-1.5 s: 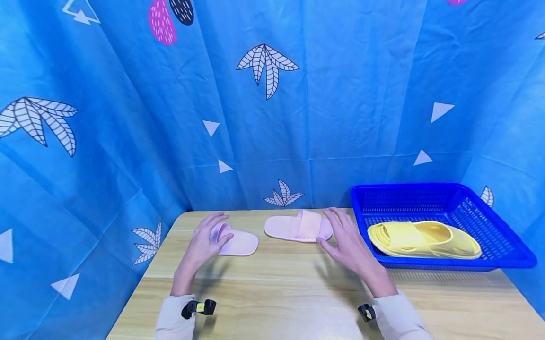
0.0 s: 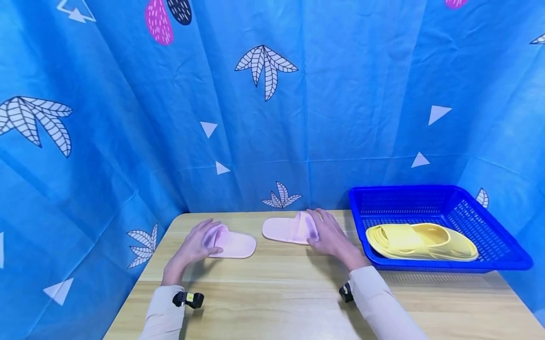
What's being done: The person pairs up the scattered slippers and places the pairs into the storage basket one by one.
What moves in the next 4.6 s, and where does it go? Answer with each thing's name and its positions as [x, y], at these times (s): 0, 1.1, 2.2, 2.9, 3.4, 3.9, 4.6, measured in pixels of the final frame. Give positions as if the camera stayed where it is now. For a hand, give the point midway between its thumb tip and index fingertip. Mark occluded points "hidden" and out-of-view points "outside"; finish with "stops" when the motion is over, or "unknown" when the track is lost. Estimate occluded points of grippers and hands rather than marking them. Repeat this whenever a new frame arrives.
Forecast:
pink slipper: [296, 230] [296, 229] [298, 233] [299, 233] [298, 230] [299, 229] [309, 229]
right hand: [304, 225] [300, 227] [300, 233] [302, 233] [303, 230] [304, 230] [317, 231]

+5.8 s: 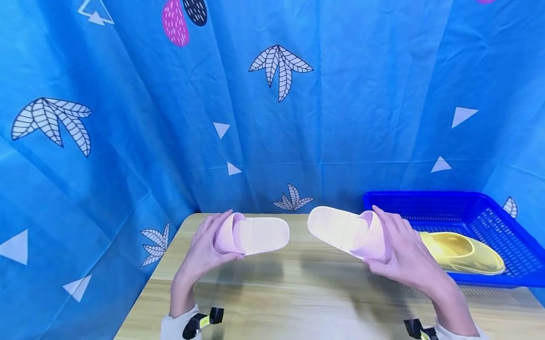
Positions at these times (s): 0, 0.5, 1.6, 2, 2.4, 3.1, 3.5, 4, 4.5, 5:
pink slipper: [248, 235] [257, 235] [267, 237] [271, 239] [274, 240] [283, 243] [286, 244] [289, 245] [292, 247] [296, 249]
pink slipper: [356, 233] [368, 234] [365, 243] [363, 246] [362, 248] [357, 251] [354, 252] [352, 252] [348, 254] [346, 257]
left hand: [233, 235] [243, 235] [254, 236] [258, 238] [262, 239] [269, 241] [272, 242] [275, 243] [278, 246] [282, 248]
right hand: [365, 235] [377, 237] [374, 245] [371, 248] [369, 250] [363, 251] [362, 252] [359, 253] [352, 256] [348, 257]

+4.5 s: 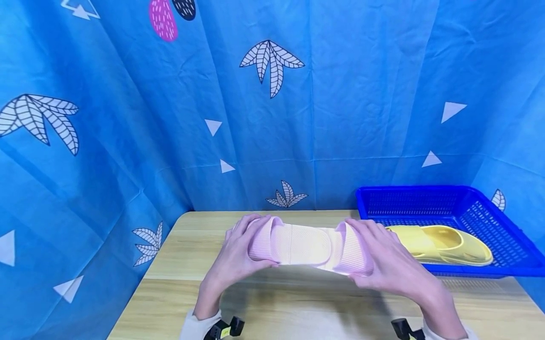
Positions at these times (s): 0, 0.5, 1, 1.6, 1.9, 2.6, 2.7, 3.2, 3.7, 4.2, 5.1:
pink slipper: [285, 243] [289, 245] [291, 247] [292, 249] [294, 249] [297, 251] stops
pink slipper: [340, 249] [338, 252] [338, 254] [337, 255] [337, 255] [333, 257] [332, 257] [328, 258] [325, 259] [324, 259] [323, 255]
left hand: [271, 242] [274, 244] [277, 245] [280, 247] [280, 248] [285, 250] [284, 248] [287, 250] stops
right hand: [344, 250] [340, 252] [337, 252] [336, 254] [335, 254] [331, 256] [330, 256] [325, 258] [321, 259] [321, 261] [327, 257]

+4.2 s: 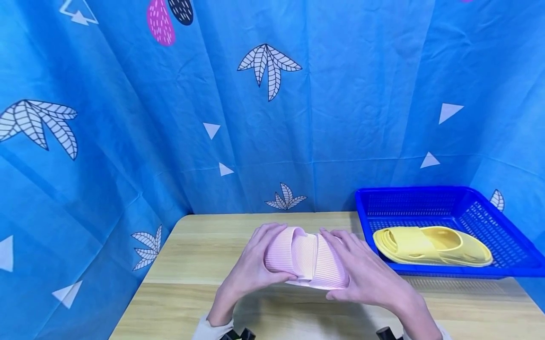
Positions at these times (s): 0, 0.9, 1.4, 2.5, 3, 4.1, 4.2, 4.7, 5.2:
pink slipper: [323, 262] [322, 258] [321, 258] [321, 258] [319, 259] [321, 258] [322, 259] [321, 253] [320, 248]
right hand: [320, 263] [326, 259] [324, 260] [323, 262] [321, 263] [322, 263] [322, 262] [331, 254] [353, 254]

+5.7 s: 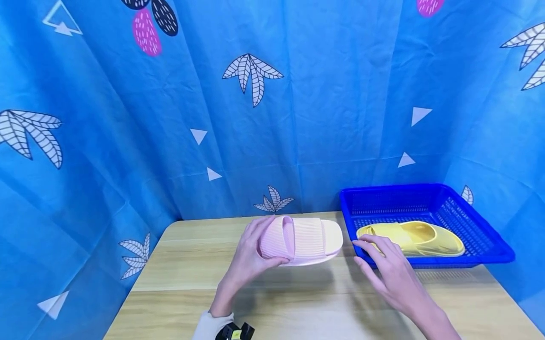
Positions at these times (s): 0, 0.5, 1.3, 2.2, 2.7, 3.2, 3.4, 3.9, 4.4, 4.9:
pink slipper: [288, 239] [287, 236] [293, 231] [307, 222] [314, 215] [328, 210] [334, 207] [350, 202] [365, 197] [385, 202]
pink slipper: [307, 240] [306, 235] [312, 230] [324, 220] [332, 214] [345, 208] [351, 206] [367, 199] [382, 196] [404, 202]
left hand: [278, 239] [278, 235] [284, 230] [298, 220] [305, 215] [318, 208] [324, 206] [338, 200] [354, 195] [373, 198]
right hand: [352, 252] [371, 260] [388, 261] [395, 260] stops

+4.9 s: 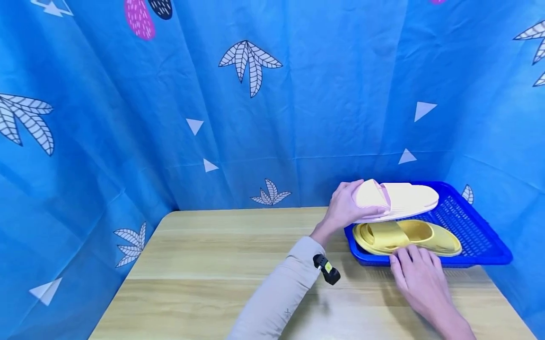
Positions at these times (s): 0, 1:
pink slipper: [382, 198] [393, 211]
pink slipper: [402, 199] [411, 212]
left hand: [370, 194] [383, 204]

